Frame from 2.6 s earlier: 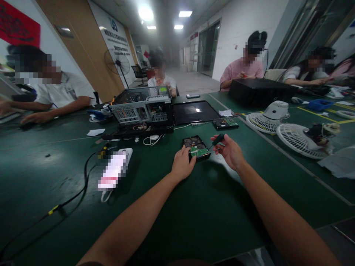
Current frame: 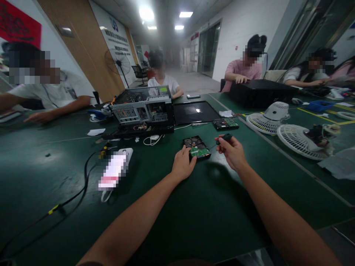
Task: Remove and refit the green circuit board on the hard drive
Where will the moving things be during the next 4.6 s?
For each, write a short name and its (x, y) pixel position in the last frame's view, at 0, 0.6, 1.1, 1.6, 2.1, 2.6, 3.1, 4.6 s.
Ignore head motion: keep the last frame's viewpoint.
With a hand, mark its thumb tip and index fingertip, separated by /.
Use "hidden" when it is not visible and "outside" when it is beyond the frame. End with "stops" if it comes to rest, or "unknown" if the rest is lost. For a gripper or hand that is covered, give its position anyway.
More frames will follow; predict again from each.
screwdriver with dark green handle: (221, 141) (219, 147) (217, 150) (216, 150) (230, 143) (227, 140) (228, 146) (233, 147)
left hand: (195, 156)/(192, 148) (196, 156)/(189, 146) (201, 161)/(189, 147) (201, 162)/(186, 144) (197, 161)/(187, 144) (197, 162)/(189, 144) stops
right hand: (219, 139)/(221, 136) (213, 148)/(215, 150) (208, 150)/(209, 154) (209, 150)/(210, 144) (229, 142)/(231, 140) (225, 138)/(225, 137) (227, 143)/(229, 142) (230, 144)/(232, 145)

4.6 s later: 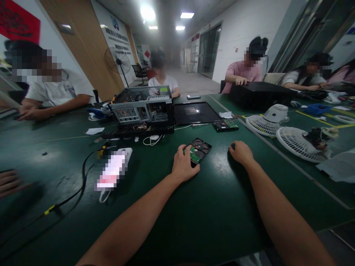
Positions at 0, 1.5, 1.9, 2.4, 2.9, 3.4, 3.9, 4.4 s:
black hard drive with green circuit board: (199, 151) (203, 153) (203, 154) (204, 155) (204, 159) stops
screwdriver with dark green handle: (233, 148) (239, 151) (239, 151) (227, 144) (211, 151) (210, 152) stops
left hand: (198, 164)/(192, 145) (204, 163)/(192, 145) (191, 153)/(190, 146) (199, 159)/(195, 148) (200, 163)/(202, 156) stops
right hand: (230, 146)/(232, 146) (229, 144)/(229, 143) (229, 144)/(229, 144) (225, 144)/(225, 143) (206, 152)/(205, 151) (205, 152)/(204, 152) (206, 154)/(204, 153) (208, 154)/(205, 152)

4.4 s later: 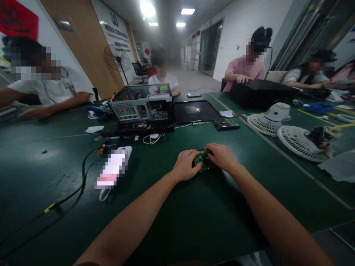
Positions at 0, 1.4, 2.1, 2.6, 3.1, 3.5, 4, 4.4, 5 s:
screwdriver with dark green handle: (209, 151) (214, 148) (226, 136) (217, 141) stops
right hand: (209, 153)/(206, 151) (209, 147)/(209, 147) (223, 135)/(230, 125) (214, 140)/(218, 131) stops

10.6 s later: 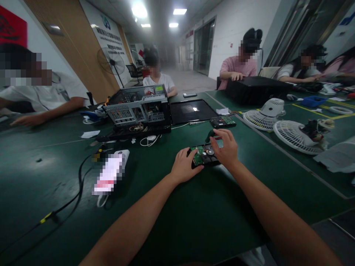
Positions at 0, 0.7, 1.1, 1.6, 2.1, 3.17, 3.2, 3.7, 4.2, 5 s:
right hand: (213, 138)/(214, 130) (212, 140)/(214, 130) (211, 140)/(214, 130) (213, 138)/(216, 130) (213, 138)/(216, 131) (214, 134)/(214, 128) (214, 134)/(213, 128) (219, 132)/(214, 130) (217, 133)/(215, 133) (216, 133)/(212, 136)

